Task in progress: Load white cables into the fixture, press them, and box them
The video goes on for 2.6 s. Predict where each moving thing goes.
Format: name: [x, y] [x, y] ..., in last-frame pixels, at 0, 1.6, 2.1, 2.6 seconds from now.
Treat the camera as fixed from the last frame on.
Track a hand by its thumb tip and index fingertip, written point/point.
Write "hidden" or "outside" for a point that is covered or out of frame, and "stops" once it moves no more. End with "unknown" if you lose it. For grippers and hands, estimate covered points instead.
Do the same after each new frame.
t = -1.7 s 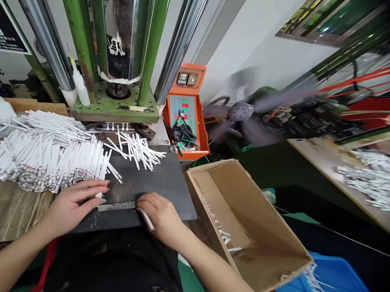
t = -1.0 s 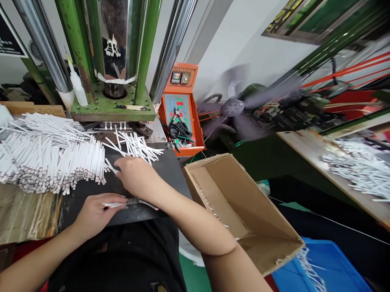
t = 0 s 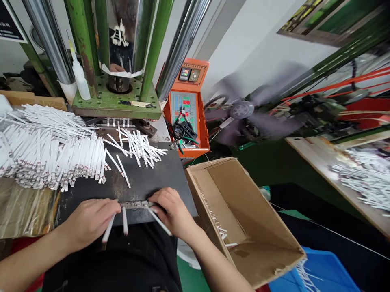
slotted metal fixture bar: [134, 204] [125, 205] stops
bunch of short white cables: [118, 122] [118, 122] [115, 119] [112, 116]
left hand: [114, 212]/[121, 213] [113, 187]/[116, 181] unknown
right hand: [153, 203]/[148, 201] [124, 184]/[115, 171] unknown

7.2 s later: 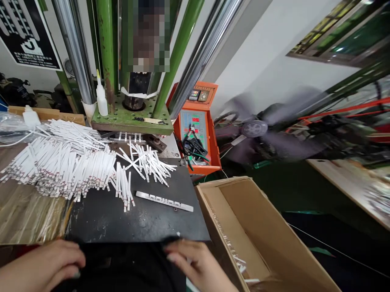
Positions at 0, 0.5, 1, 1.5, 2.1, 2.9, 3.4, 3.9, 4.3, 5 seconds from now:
slotted metal fixture bar: [165, 201] [151, 223] [140, 228] [140, 228] [150, 225] [148, 224] [150, 225] [141, 223] stops
bunch of short white cables: hidden [125, 197] [99, 197] [111, 219] [138, 244] [154, 246] [154, 250] [150, 241] stops
left hand: [79, 263]/[83, 266] [125, 193]/[123, 197] [101, 197]/[106, 196] [126, 220]/[128, 220] [136, 232]/[142, 233] [133, 231]/[136, 235] [132, 229]/[134, 234] [116, 203]/[129, 195] [101, 185]/[116, 172] [95, 146]/[107, 139]
right hand: [168, 248]/[161, 248] [162, 224]/[159, 218] [127, 197]/[130, 188] [161, 212]/[162, 213] [162, 229]/[155, 233] [172, 224]/[168, 230] [172, 219]/[166, 224] [146, 199]/[138, 185] [159, 164]/[155, 158] [146, 131]/[143, 126]

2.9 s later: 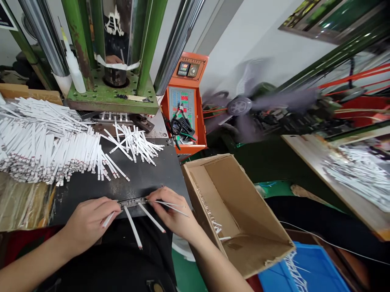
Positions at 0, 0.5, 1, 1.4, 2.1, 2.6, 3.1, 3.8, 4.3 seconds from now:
slotted metal fixture bar: hidden hidden hidden hidden hidden [115, 111] [120, 117] [149, 180] [152, 180]
bunch of short white cables: [115, 118] [115, 118] [115, 118] [115, 118] [115, 118] [113, 112] [117, 116] [139, 117] [169, 159]
left hand: [117, 209]/[120, 212] [116, 208]/[118, 213] [101, 185]/[114, 177] [82, 169]/[98, 155] [74, 129]/[88, 121] unknown
right hand: [155, 200]/[151, 205] [155, 195]/[150, 200] [131, 179]/[124, 166] [144, 145]/[140, 138] [131, 111]/[128, 106] [126, 97]/[125, 91] [136, 116]/[133, 113] [144, 128]/[152, 127] [168, 164]/[167, 165]

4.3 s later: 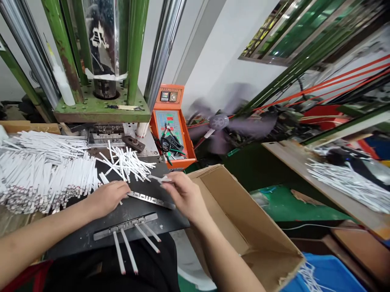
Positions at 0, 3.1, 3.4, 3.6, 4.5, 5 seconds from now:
slotted metal fixture bar: [150, 200] [152, 202] [152, 202] [152, 202] [147, 203] [107, 232]
left hand: [126, 193]/[130, 193] [60, 274]/[55, 278] [65, 258]/[59, 279] [64, 259]/[58, 280] [133, 200]/[137, 198] [100, 205]/[102, 203]
right hand: [160, 184]/[159, 185] [162, 237]/[158, 234] [160, 230]/[159, 228] [161, 232]/[159, 227] [159, 208]/[157, 202] [113, 199]/[114, 190]

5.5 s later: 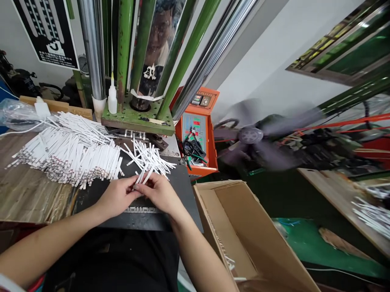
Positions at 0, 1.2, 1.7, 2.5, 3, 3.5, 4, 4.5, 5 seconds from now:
slotted metal fixture bar: [140, 209] hidden hidden [144, 208] [128, 213] stops
slotted metal fixture bar: hidden hidden hidden hidden hidden hidden hidden [134, 127] [142, 139]
bunch of short white cables: [135, 135] [135, 135] [135, 135] [135, 135] [135, 135] [135, 135] [135, 135] [136, 125] [142, 134]
bunch of short white cables: [143, 177] [141, 226] [142, 224] [143, 220] [124, 224] [130, 222] stops
left hand: [139, 194]/[145, 179] [133, 222]/[139, 220] unknown
right hand: [137, 186]/[137, 186] [156, 226]/[146, 227] unknown

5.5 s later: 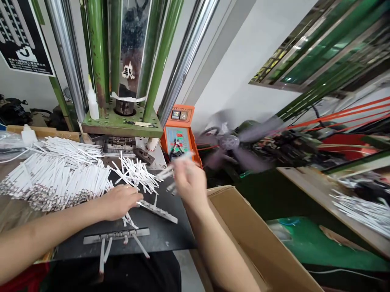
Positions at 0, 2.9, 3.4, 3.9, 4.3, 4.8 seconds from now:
slotted metal fixture bar: [157, 210] hidden [162, 219] [162, 219] [162, 219] [154, 246]
bunch of short white cables: [119, 247] [122, 160] [123, 151] stops
few loose white cables: [122, 212] [122, 212] [122, 212] [122, 212] [122, 212] [131, 219]
left hand: [136, 202]/[141, 201] [101, 175]/[108, 156] [64, 263]/[63, 283] [67, 262]/[65, 279] [92, 268]/[93, 275] [127, 214]/[128, 220]

